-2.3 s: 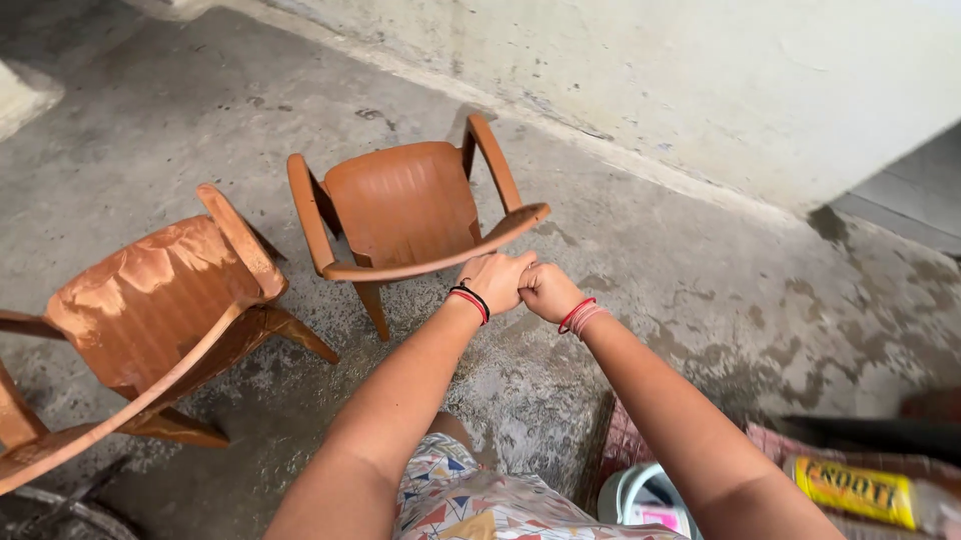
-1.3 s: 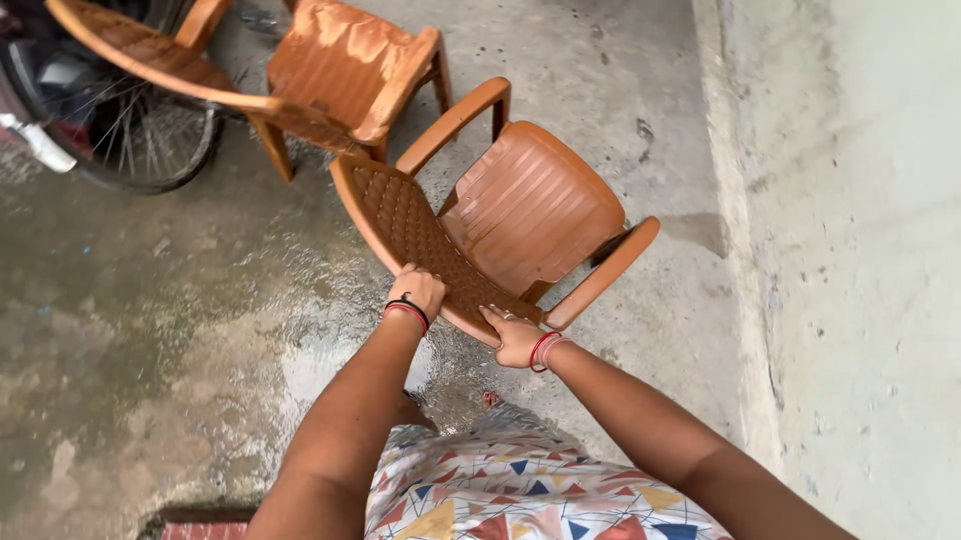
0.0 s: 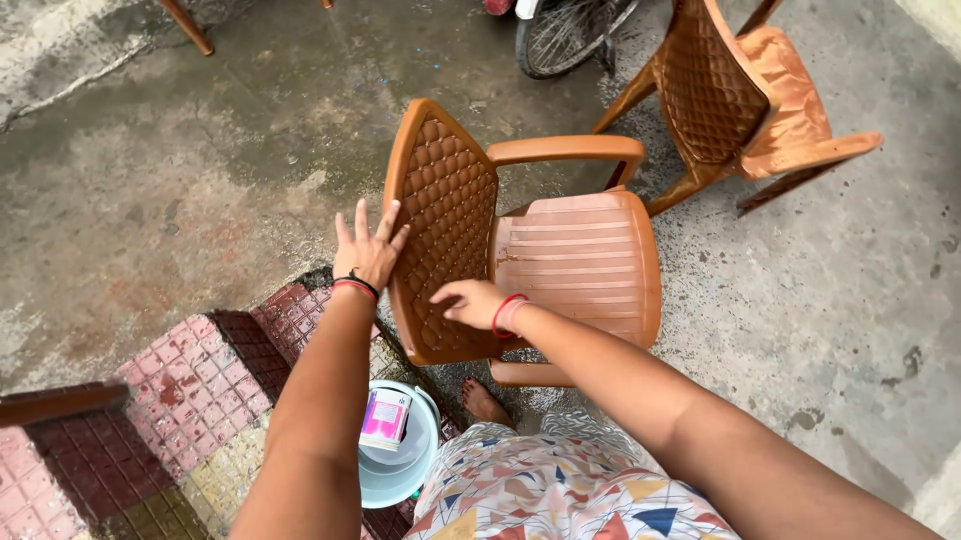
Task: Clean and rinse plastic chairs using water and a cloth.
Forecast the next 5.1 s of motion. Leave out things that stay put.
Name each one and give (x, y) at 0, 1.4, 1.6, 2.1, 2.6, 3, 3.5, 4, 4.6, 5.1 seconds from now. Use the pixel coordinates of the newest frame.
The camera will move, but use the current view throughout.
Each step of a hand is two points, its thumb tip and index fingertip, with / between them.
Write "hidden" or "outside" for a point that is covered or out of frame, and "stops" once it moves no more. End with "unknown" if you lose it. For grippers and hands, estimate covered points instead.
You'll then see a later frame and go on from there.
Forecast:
brown plastic armchair: (503, 262) (411, 221) stops
white and pink plastic tub: (384, 417) (384, 417) (384, 417) (438, 454) (454, 417) (457, 449) (433, 439) (452, 250) (441, 164) (448, 176)
black cloth: hidden hidden hidden hidden (414, 520) outside outside (437, 339) (325, 192) (325, 225)
left hand: (372, 255)/(406, 223) (352, 403)/(346, 387) outside/(346, 532) outside (444, 497)/(437, 503) (437, 539)/(433, 530) outside (436, 297)/(422, 290) (308, 172)/(284, 176) (315, 207)/(299, 206)
right hand: (445, 316)/(431, 303) (413, 370)/(405, 361) (398, 477)/(387, 468) (438, 537)/outside (437, 494)/(413, 507) (439, 513)/(426, 516) outside (516, 322)/(512, 302) (442, 151)/(431, 126) (442, 177)/(440, 151)

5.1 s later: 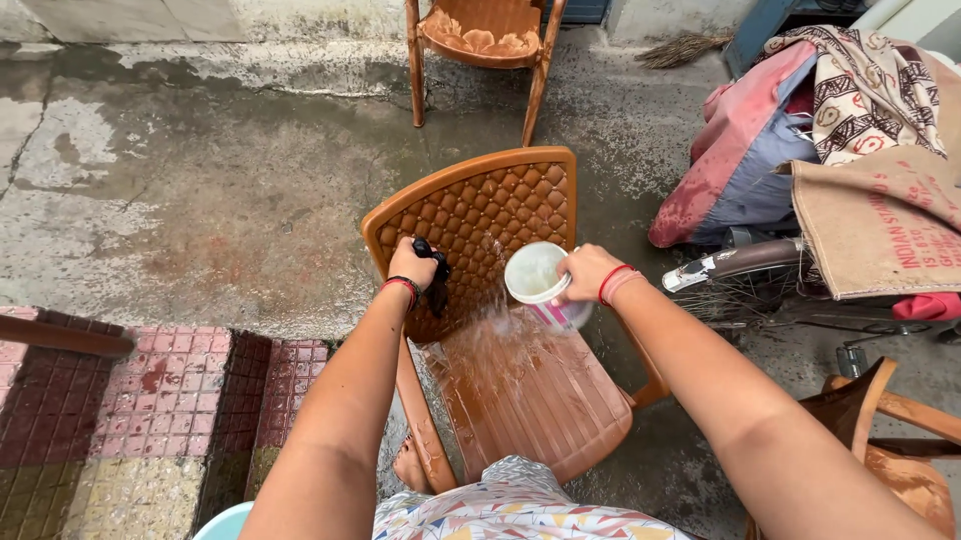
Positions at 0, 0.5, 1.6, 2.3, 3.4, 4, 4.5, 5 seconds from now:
white and pink plastic tub: (548, 287) (498, 296) (583, 233) (576, 354) (603, 385) (653, 375) (653, 368) (615, 365)
black cloth: (434, 274) (412, 275) (528, 221) (506, 319) (510, 336) (568, 369) (607, 381) (570, 311)
left hand: (436, 256)/(425, 247) (419, 266)/(406, 254) (530, 227)/(522, 215) (500, 298)/(493, 289) (519, 367)/(501, 340) (571, 401)/(585, 372) (614, 405)/(626, 380) (565, 334)/(574, 307)
right hand: (554, 303)/(565, 280) (484, 310)/(493, 271) (596, 243)/(610, 222) (569, 336)/(573, 313) (600, 406)/(608, 399) (640, 396)/(655, 397) (641, 389)/(655, 389) (611, 379)/(629, 377)

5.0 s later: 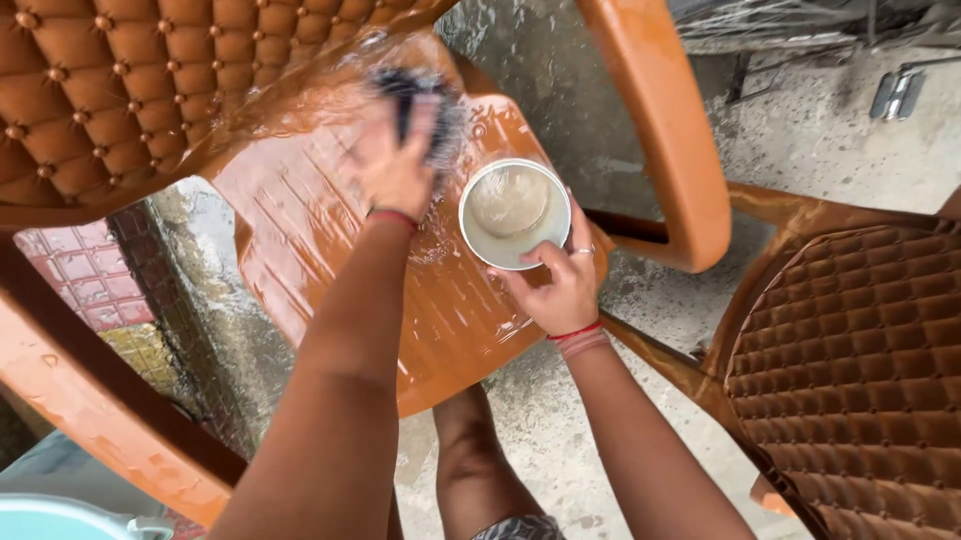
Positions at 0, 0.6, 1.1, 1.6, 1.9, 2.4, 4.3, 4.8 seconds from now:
brown plastic armchair: (330, 127) (330, 127) (330, 127) (330, 127) (330, 127) (281, 82) outside outside
white and pink plastic tub: (514, 214) (550, 188) (538, 227) (433, 252) (429, 223) stops
black cloth: (416, 111) (459, 252) (408, 328) (284, 346) (3, 71) hidden outside outside
left hand: (417, 161)/(424, 98) (466, 297)/(460, 241) (370, 350)/(420, 316) (292, 380)/(283, 339) outside unknown
right hand: (495, 266)/(532, 260) (542, 254)/(563, 253) (544, 283)/(563, 276) (420, 316)/(425, 281) outside outside outside outside

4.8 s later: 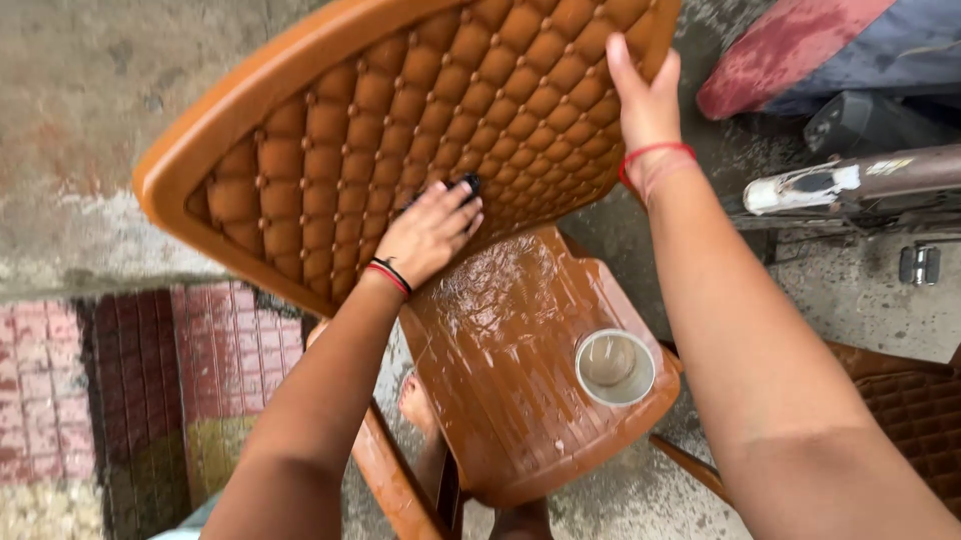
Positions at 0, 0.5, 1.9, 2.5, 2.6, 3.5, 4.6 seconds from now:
brown plastic armchair: (480, 255) (435, 332) (461, 348) (480, 373) (480, 373) (550, 308) (561, 317)
black cloth: (463, 187) (82, 346) (345, 418) outside outside (568, 485) (825, 386)
left hand: (453, 241)/(477, 217) (136, 391)/(143, 344) (348, 418)/(342, 407) outside outside (573, 485)/(565, 469) (839, 409)/(852, 391)
right hand: (615, 49)/(632, 31) (346, 432)/(370, 360) (458, 507)/(439, 495) (514, 515)/(521, 497) (554, 494)/(564, 479) (771, 378)/(823, 348) (765, 428)/(789, 381)

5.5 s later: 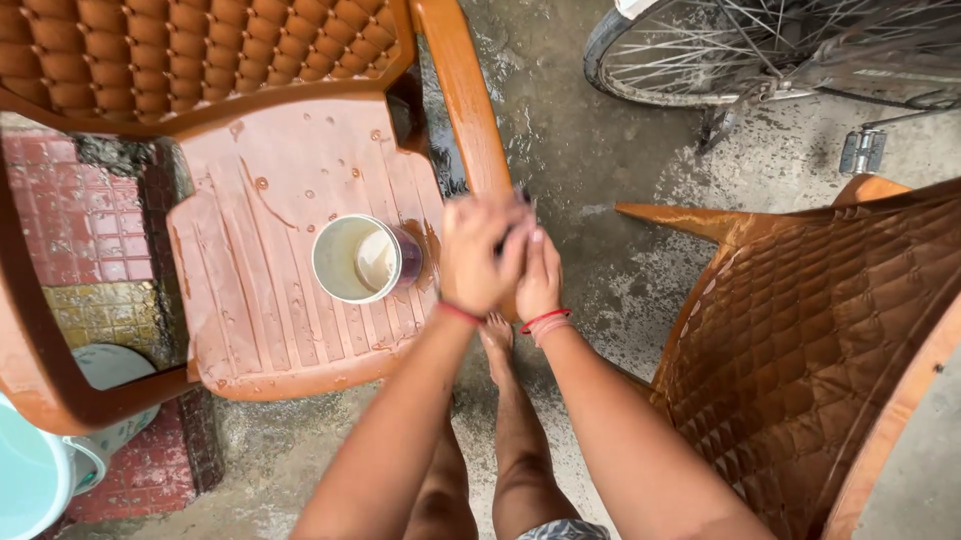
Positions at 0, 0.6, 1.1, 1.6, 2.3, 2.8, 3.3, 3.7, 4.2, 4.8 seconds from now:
brown plastic armchair: (285, 135) (296, 164) (303, 206) (298, 204) (289, 116) (289, 116) (289, 116) (282, 122) stops
black cloth: (514, 213) (496, 287) (487, 286) (482, 295) (564, 239) (563, 129) (559, 159) (530, 170) (520, 193) (524, 211)
left hand: (526, 229)/(526, 215) (517, 290)/(512, 282) (483, 272)/(483, 260) (484, 297)/(475, 286) (519, 204)/(537, 168) (559, 187)/(536, 136) (573, 106)/(502, 50) (525, 149)/(449, 120) (525, 153)/(497, 132) (509, 156)/(442, 126)
right hand: (541, 232)/(512, 228) (540, 219)/(519, 219) (541, 226)/(519, 225) (537, 226)/(515, 223) (630, 183)/(553, 175) (542, 137)/(587, 105) (553, 137)/(560, 129) (554, 101)/(525, 135) (477, 126)/(509, 110) (547, 114)/(507, 152)

